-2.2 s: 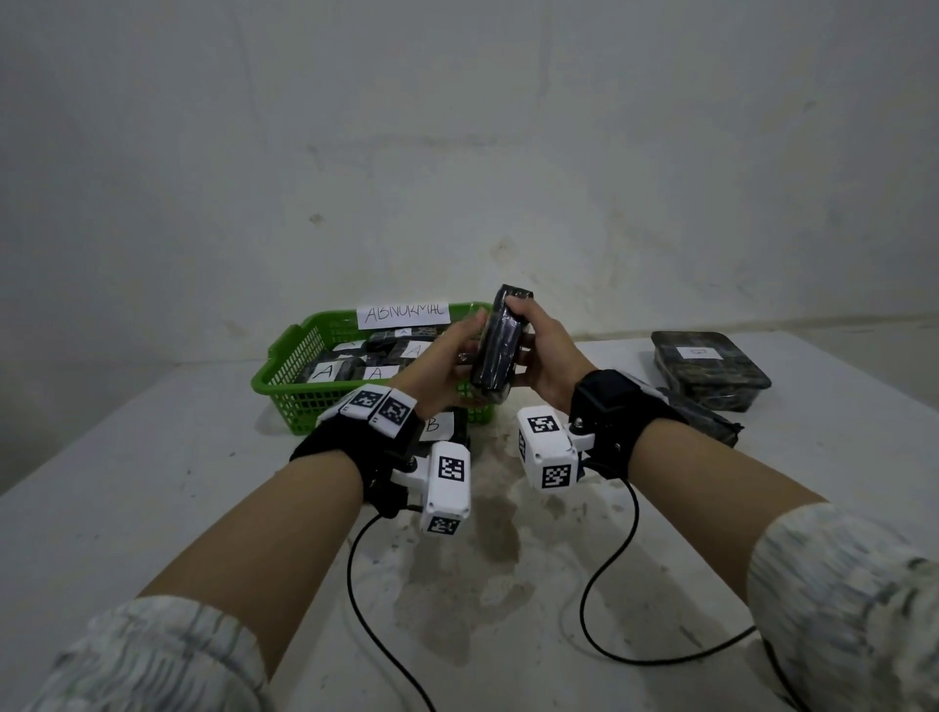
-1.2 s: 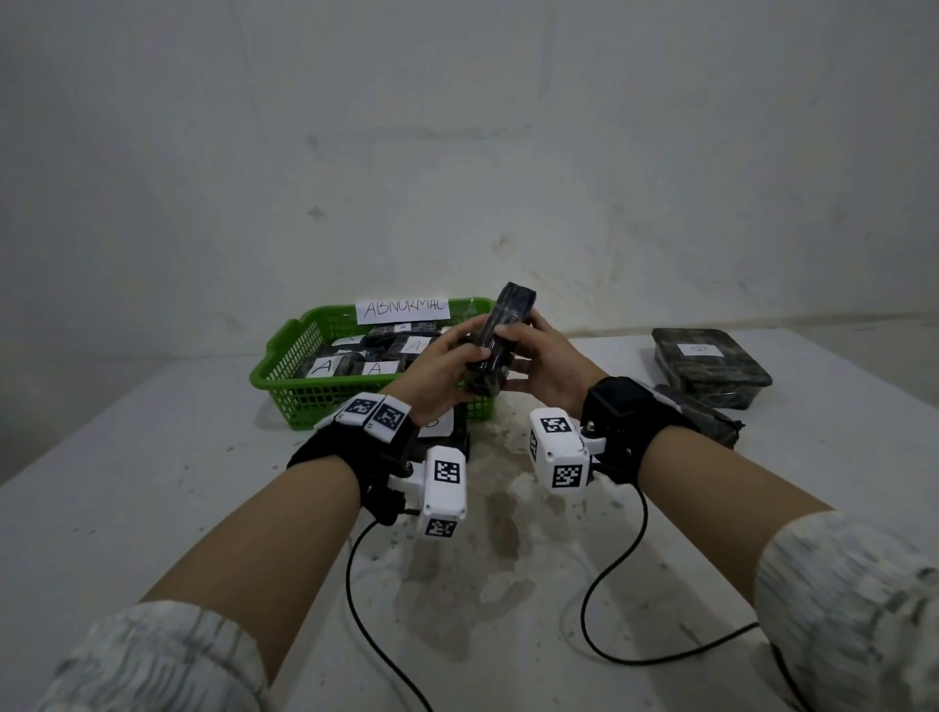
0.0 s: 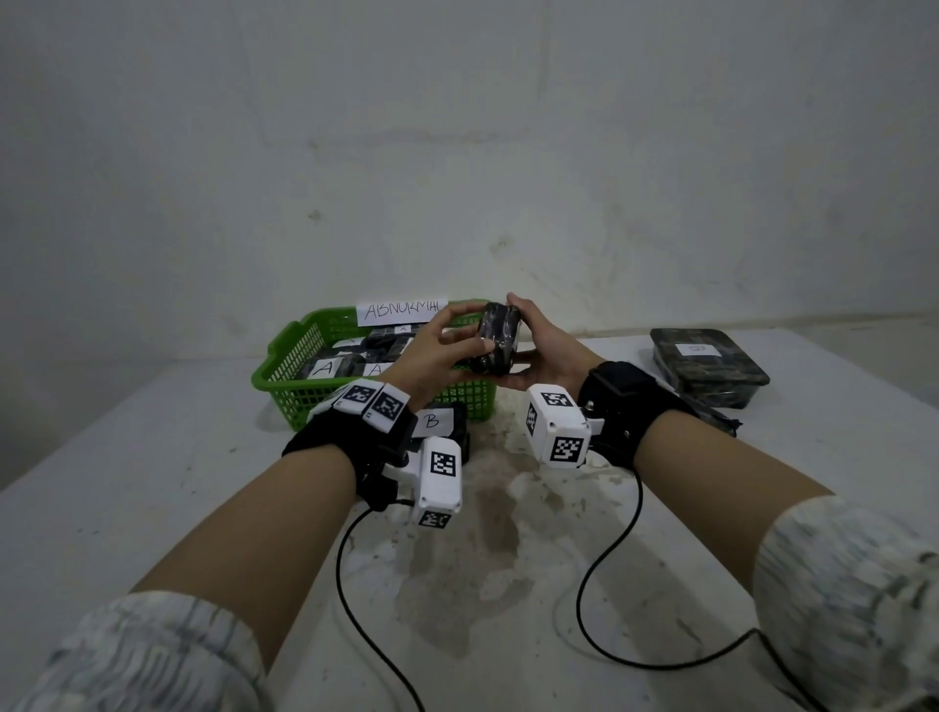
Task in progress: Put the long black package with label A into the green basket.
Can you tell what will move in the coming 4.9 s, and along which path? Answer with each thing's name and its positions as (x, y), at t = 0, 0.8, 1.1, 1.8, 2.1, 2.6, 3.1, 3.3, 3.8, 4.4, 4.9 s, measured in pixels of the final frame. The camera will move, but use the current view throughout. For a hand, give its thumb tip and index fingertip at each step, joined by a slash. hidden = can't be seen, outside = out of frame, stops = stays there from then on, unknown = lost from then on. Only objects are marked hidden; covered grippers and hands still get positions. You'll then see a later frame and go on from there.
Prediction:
black wrapped package with square A label: (497, 338) (458, 331) (458, 335) (457, 317) (443, 329) (442, 341) (454, 360) (442, 337) (450, 343) (439, 370) (459, 358)
left hand: (492, 347)/(490, 310) (429, 315)/(452, 323) (444, 325)/(469, 335) (420, 313)/(433, 319) (396, 301)/(416, 324) (407, 354)/(406, 324) (440, 335)/(440, 339) (417, 338)/(411, 338) (412, 374)/(392, 364) (419, 375)/(396, 363) (472, 373)/(447, 356)
right hand: (506, 295)/(483, 327) (494, 309)/(488, 336) (476, 308)/(462, 310) (496, 351)/(485, 297) (501, 337)/(486, 308) (467, 338)/(477, 319) (453, 329)/(455, 317) (461, 315)/(477, 310) (463, 333)/(485, 323) (456, 371)/(465, 378) (498, 339)/(506, 326)

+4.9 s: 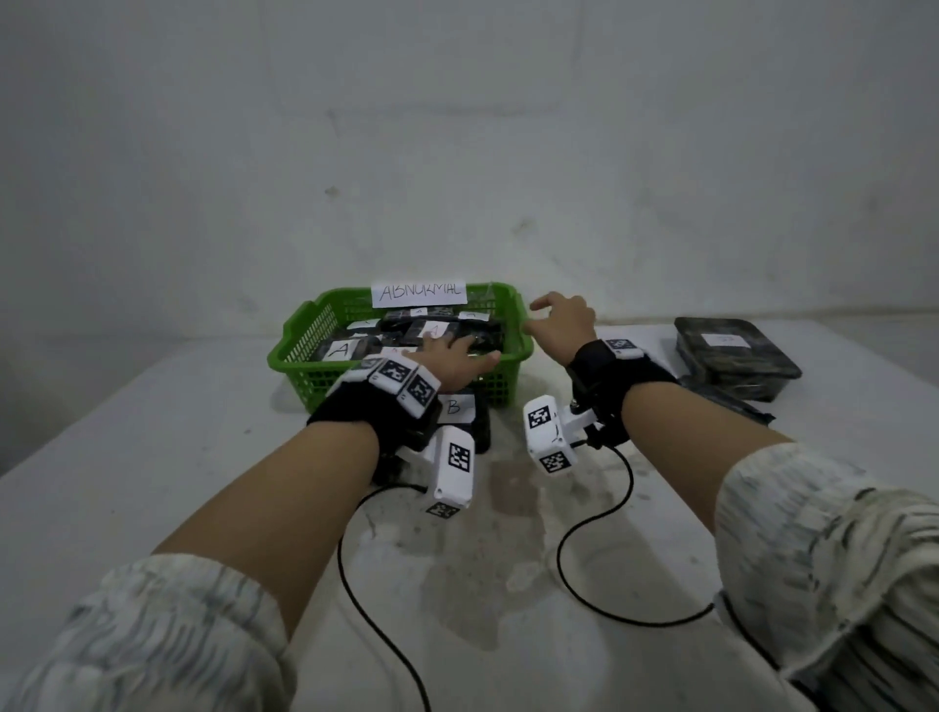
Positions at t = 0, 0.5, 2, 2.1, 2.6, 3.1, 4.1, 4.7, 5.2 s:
long black wrapped package with long A label: (729, 401) (668, 402) (547, 339) (543, 338) (530, 324) (525, 336) (524, 337) (531, 323) (527, 342)
left hand: (497, 358)/(468, 340) (597, 374)/(557, 353) (536, 314)/(511, 298) (535, 324)/(505, 296) (519, 329)/(495, 301) (504, 332)/(513, 316) (513, 339)/(495, 304) (501, 348)/(495, 309) (512, 324)/(512, 322)
right hand: (523, 324)/(530, 310) (654, 427)/(665, 383) (537, 315)/(536, 314) (533, 312)/(533, 314) (520, 350)/(523, 327) (544, 307)/(547, 318) (527, 320)/(525, 312) (520, 343)/(535, 315) (530, 298)/(544, 315)

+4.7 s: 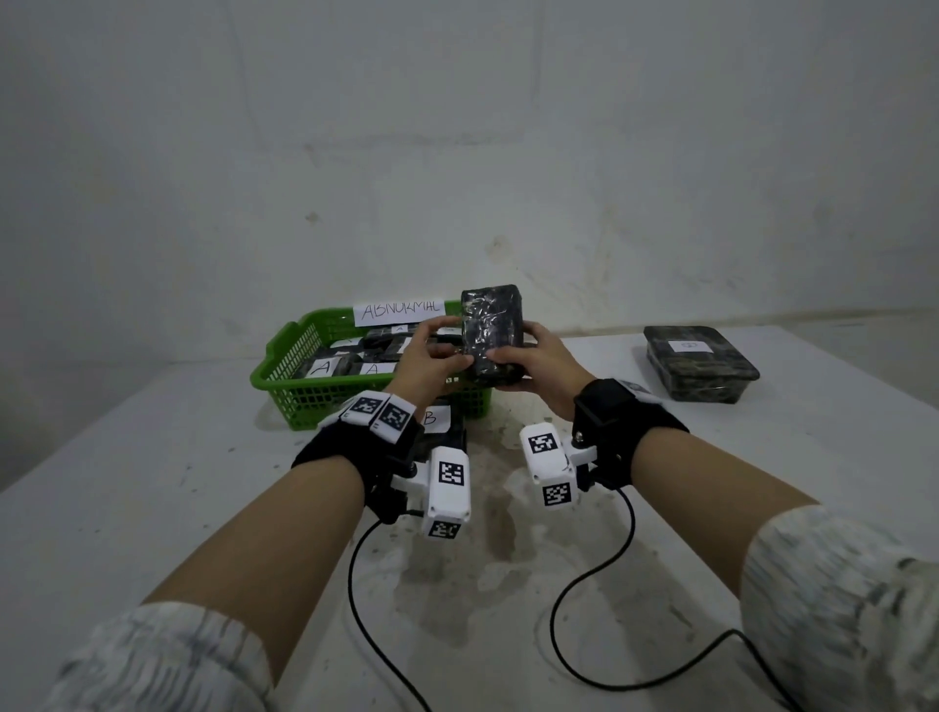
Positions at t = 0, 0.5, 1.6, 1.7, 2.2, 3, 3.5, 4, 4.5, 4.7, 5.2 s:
long black wrapped package with long A label: (493, 335) (489, 353) (473, 344) (470, 345) (489, 354) (478, 341) (485, 338) (482, 340) (468, 337) (463, 339) (455, 311)
left hand: (469, 361)/(463, 324) (477, 337)/(478, 335) (454, 364)/(456, 321) (451, 357)/(456, 327) (483, 350)/(490, 343) (467, 337)/(467, 307) (466, 319)/(488, 332) (444, 311)/(483, 331) (451, 326)/(465, 350) (448, 327)/(464, 351) (441, 329)/(432, 321)
right hand: (486, 355)/(501, 328) (492, 312)/(508, 327) (500, 328)/(512, 313) (508, 337)/(502, 317) (485, 329)/(491, 303) (485, 316)/(500, 297) (485, 333)/(485, 327) (486, 327)/(477, 326) (484, 311)/(487, 317) (470, 334)/(474, 313) (462, 313)/(477, 315)

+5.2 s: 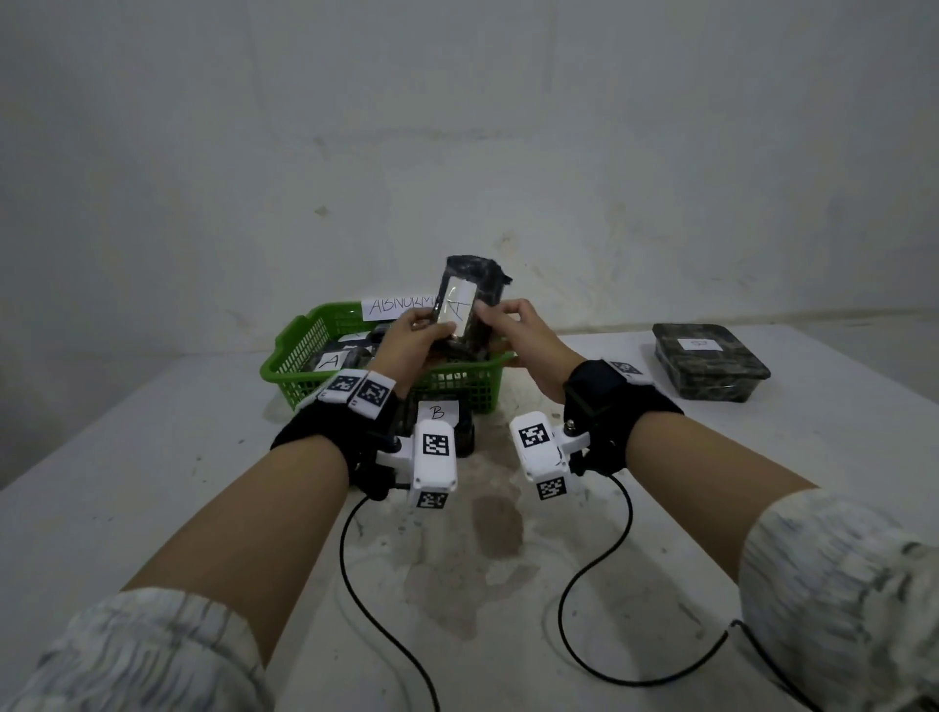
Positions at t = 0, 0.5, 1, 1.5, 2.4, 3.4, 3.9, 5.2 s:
long black wrapped package with long A label: (467, 305) (451, 302) (453, 330) (438, 344) (429, 344) (437, 348) (435, 356) (437, 356)
left hand: (452, 324)/(443, 315) (404, 298)/(413, 291) (416, 358)/(390, 359) (404, 369)/(379, 370) (402, 359)/(379, 359) (404, 358)/(408, 350) (411, 358)/(410, 359) (410, 363)/(408, 369)
right hand: (474, 307)/(488, 310) (454, 287)/(471, 297) (457, 315)/(472, 319) (459, 333)/(461, 341) (451, 326)/(452, 350) (453, 327)/(451, 342) (462, 337)/(465, 341) (459, 334)/(467, 342)

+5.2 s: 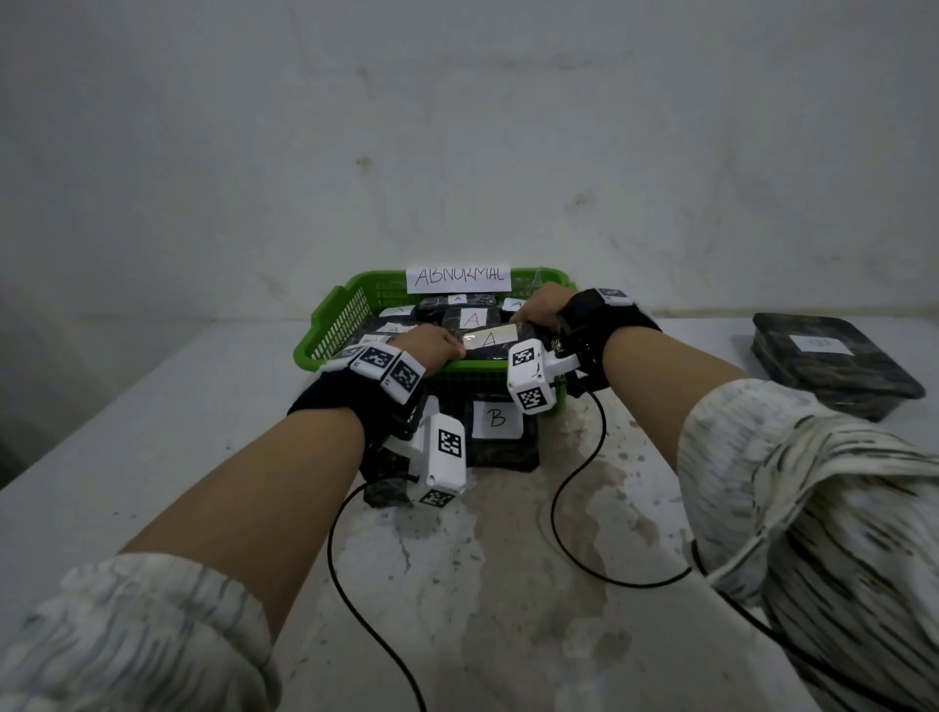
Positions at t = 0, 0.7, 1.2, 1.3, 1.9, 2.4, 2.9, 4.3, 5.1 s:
long black wrapped package with long A label: (494, 344) (501, 349) (509, 357) (511, 355) (511, 354) (505, 355) (503, 355) (507, 353) (516, 354)
left hand: (465, 352)/(461, 358) (480, 341)/(504, 354) (477, 347)/(492, 356) (473, 350)/(499, 363) (495, 339)/(482, 346) (476, 354)/(480, 346) (476, 354)/(486, 344) (487, 341)/(478, 343) (633, 353)/(598, 327)
right hand: (520, 317)/(530, 327) (516, 320)/(530, 319) (523, 335)/(525, 327) (510, 340)/(516, 333) (516, 341)/(509, 340) (509, 339)/(497, 347) (513, 342)/(501, 340) (516, 327)/(529, 343) (678, 338)/(703, 303)

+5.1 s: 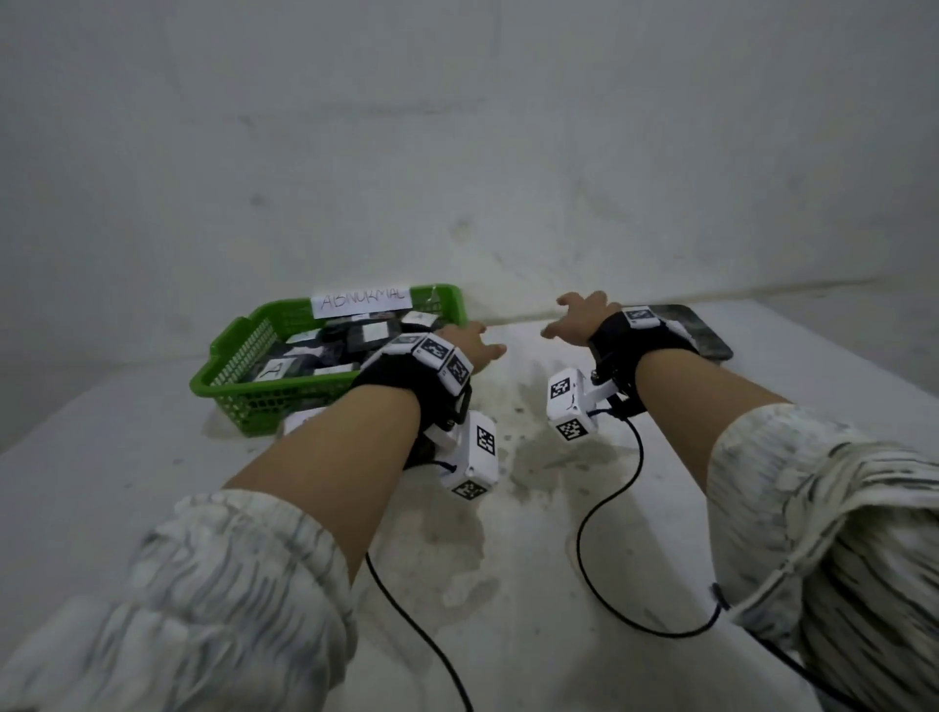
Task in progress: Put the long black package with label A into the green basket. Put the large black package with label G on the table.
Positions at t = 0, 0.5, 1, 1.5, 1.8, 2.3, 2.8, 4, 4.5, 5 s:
large black wrapped container with white label: (690, 332) (672, 333) (638, 352) (566, 294) (522, 299) (469, 346) (458, 318) (467, 286) (450, 286) (463, 306)
left hand: (503, 348)/(478, 330) (547, 359)/(501, 334) (547, 358)/(503, 334) (528, 317)/(490, 312) (489, 315)/(467, 314) (448, 286)/(423, 308) (450, 290)/(422, 303) (449, 324)/(439, 308) (431, 315)/(421, 306) (422, 248)/(479, 290)
right hand: (545, 333)/(565, 302) (640, 341)/(674, 336) (605, 356)/(655, 359) (582, 300)/(593, 296) (542, 278)/(563, 280) (485, 256)/(470, 285) (454, 273)/(462, 278) (470, 337)/(469, 303) (478, 321)/(470, 288) (488, 251)/(470, 259)

